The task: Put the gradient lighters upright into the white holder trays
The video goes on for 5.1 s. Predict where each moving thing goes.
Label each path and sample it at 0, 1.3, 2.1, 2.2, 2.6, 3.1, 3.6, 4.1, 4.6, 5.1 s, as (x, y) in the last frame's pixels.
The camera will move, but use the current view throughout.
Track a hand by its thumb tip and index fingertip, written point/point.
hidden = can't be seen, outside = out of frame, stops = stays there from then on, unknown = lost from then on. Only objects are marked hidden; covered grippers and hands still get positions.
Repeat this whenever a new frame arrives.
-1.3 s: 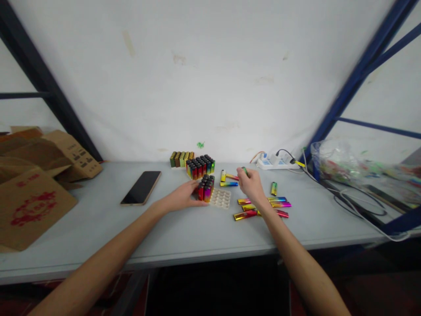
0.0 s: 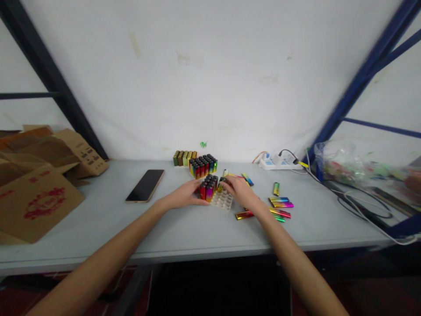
green-gold gradient lighter: (276, 189) (271, 183) (254, 172) (253, 173) (250, 172) (228, 184) (223, 187) stops
right hand: (221, 184)/(225, 188) (267, 184)/(267, 181) (244, 167)/(253, 178) (245, 169)/(252, 179) (241, 167)/(244, 178) (227, 182)/(234, 190) (223, 187)/(228, 193) (220, 189)/(224, 190) (231, 182)/(235, 186) (251, 183)/(254, 183)

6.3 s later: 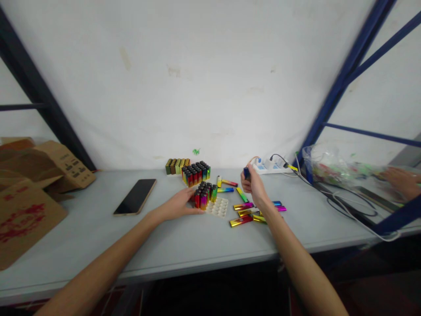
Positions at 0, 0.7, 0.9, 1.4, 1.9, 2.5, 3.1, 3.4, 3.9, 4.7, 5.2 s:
blue-gold gradient lighter: (247, 175) (240, 178) (230, 183) (215, 195) stops
blue-gold gradient lighter: (274, 204) (274, 204) (274, 204) (274, 204) (274, 204) (271, 203) (254, 181) (241, 175) (232, 180) (235, 185) (223, 192)
right hand: (246, 164)/(244, 177) (239, 167)/(232, 178) (228, 176)/(225, 182) (214, 193)/(222, 198) (209, 198)/(218, 202) (274, 206)/(272, 202) (253, 185)/(253, 185) (240, 174)/(239, 178) (228, 178)/(225, 181) (232, 176)/(235, 188) (219, 189)/(221, 193)

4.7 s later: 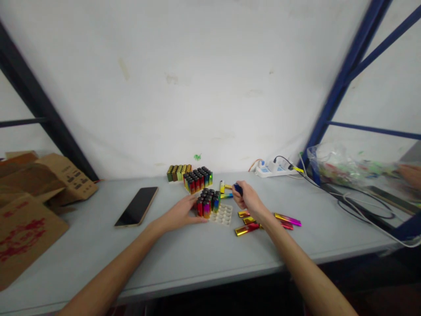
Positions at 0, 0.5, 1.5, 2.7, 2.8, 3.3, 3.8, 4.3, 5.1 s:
blue-gold gradient lighter: (239, 190) (227, 199) (215, 204) stops
magenta-gold gradient lighter: (288, 219) (288, 219) (288, 219) (261, 179) (260, 177) (235, 190) (238, 189) (233, 194) (232, 193)
right hand: (235, 181)/(239, 194) (222, 196)/(225, 200) (213, 211)/(224, 212) (256, 179)/(255, 179) (252, 176)/(253, 175) (229, 186)/(232, 196) (227, 183)/(238, 196) (225, 194)/(235, 200) (223, 193)/(233, 200)

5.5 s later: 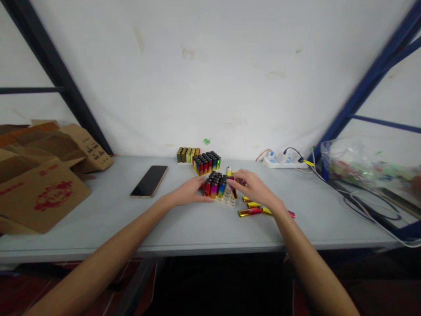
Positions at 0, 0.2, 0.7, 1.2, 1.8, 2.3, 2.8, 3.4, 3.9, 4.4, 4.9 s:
magenta-gold gradient lighter: (232, 187) (227, 192) (220, 189) stops
green-gold gradient lighter: (252, 187) (252, 187) (252, 187) (252, 187) (252, 187) (252, 171) (250, 174) (251, 171) (249, 175) (239, 179) (231, 182)
right hand: (228, 181)/(234, 189) (226, 189)/(233, 196) (222, 190)/(226, 194) (217, 197)/(226, 200) (249, 184)/(253, 185) (248, 170)/(251, 171) (246, 168)/(245, 175) (241, 167)/(250, 179) (241, 172)/(249, 182) (234, 175)/(240, 183) (231, 181)/(235, 187)

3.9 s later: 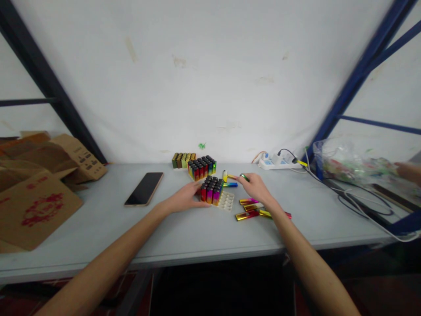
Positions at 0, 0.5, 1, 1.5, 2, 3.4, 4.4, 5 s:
green-gold gradient lighter: (245, 178) (234, 183) (227, 187) stops
magenta-gold gradient lighter: (249, 201) (249, 201) (249, 201) (249, 200) (248, 199) (248, 166) (245, 174) (230, 191)
right hand: (237, 176)/(245, 185) (229, 179)/(236, 187) (227, 185)/(231, 191) (226, 189)/(228, 192) (249, 203)/(249, 200) (245, 162)/(245, 172) (242, 163)/(242, 179) (229, 185)/(234, 190)

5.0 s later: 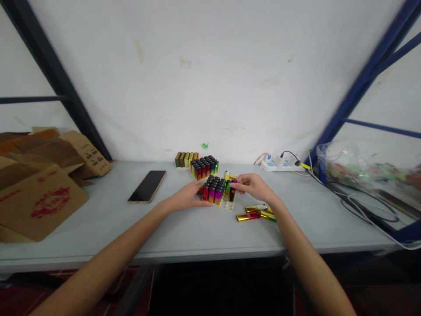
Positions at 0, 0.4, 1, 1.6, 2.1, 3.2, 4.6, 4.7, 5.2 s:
yellow-gold lighter: (226, 176) (226, 176) (226, 176) (227, 175) (241, 187) stops
red-gold gradient lighter: (234, 177) (234, 177) (234, 177) (249, 185) (261, 190) (258, 188) (258, 188) (258, 188) hidden
red-gold gradient lighter: (281, 214) (281, 214) (281, 214) (281, 214) (281, 214) (268, 202) (256, 174) (253, 177) (244, 172)
right hand: (231, 185)/(236, 190) (228, 187)/(235, 192) (231, 182)/(236, 191) (226, 181)/(221, 178) (255, 182)/(252, 184) (255, 199)/(251, 176) (254, 172)/(259, 176) (253, 169)/(256, 175) (238, 170)/(241, 178)

